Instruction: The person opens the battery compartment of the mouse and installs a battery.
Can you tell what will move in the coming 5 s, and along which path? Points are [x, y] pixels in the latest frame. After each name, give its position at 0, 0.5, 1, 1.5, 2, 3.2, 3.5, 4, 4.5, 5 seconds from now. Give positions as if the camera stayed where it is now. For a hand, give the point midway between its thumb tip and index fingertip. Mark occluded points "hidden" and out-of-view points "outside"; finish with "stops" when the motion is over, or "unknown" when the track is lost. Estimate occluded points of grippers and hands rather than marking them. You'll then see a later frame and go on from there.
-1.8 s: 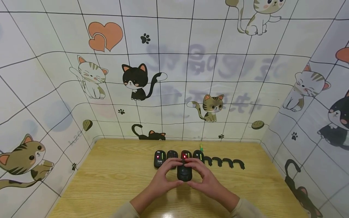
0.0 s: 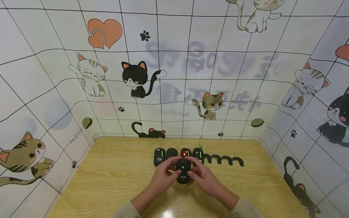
black wireless mouse: [183, 171] [184, 173] [185, 176] stops
black battery cover: [184, 162] [184, 164] [185, 166] [186, 167] [186, 166] [190, 159] [193, 159] [196, 161] [204, 159] [215, 156]
left hand: [184, 165] [185, 167] [186, 170] stops
right hand: [188, 165] [189, 166] [187, 168] [188, 169] [188, 168] [195, 161] [196, 160] [198, 162] [207, 160] [219, 157]

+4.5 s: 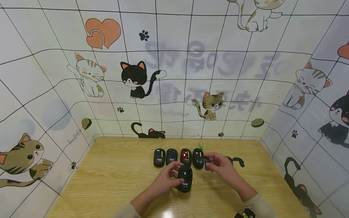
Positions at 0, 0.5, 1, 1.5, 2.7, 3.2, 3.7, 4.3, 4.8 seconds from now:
black battery cover: [204, 160] [216, 157] [227, 156] [236, 154] [249, 159] stops
right hand: [207, 161] [219, 158] [231, 156] [241, 155] [255, 159] [252, 160] [252, 160] [252, 160] [241, 153]

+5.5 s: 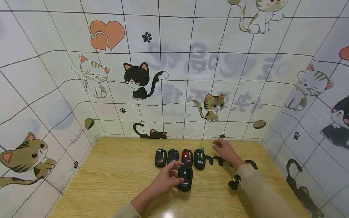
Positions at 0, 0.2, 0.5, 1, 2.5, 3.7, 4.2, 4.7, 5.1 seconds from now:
green and yellow battery: [202, 147] [202, 147] [202, 147] [202, 146] [207, 146] [199, 153] [193, 160] [189, 164] [188, 166]
right hand: [215, 145] [210, 144] [205, 143] [203, 145] [208, 145] [201, 151] [195, 157] [192, 162] [190, 164]

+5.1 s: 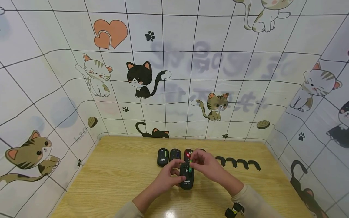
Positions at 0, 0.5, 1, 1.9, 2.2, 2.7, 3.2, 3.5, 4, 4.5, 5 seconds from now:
right hand: [192, 163] [191, 166] [191, 166] [190, 164] [189, 164] [189, 164] [190, 163] [189, 164] [187, 168] stops

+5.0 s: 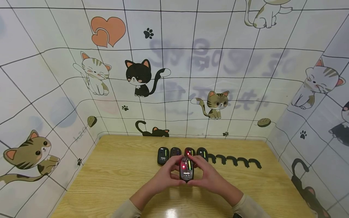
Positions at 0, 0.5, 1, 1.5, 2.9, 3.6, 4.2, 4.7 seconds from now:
black wireless mouse: [187, 170] [183, 170] [173, 166] [162, 160] [147, 154] [146, 157] [147, 157] hidden
green and yellow battery: [189, 165] [185, 165] [176, 162] [165, 156] [150, 150] [150, 154] [150, 153] hidden
left hand: [187, 169] [184, 169] [175, 166] [165, 160] [148, 153] stops
right hand: [189, 169] [185, 170] [175, 167] [165, 161] [150, 154] stops

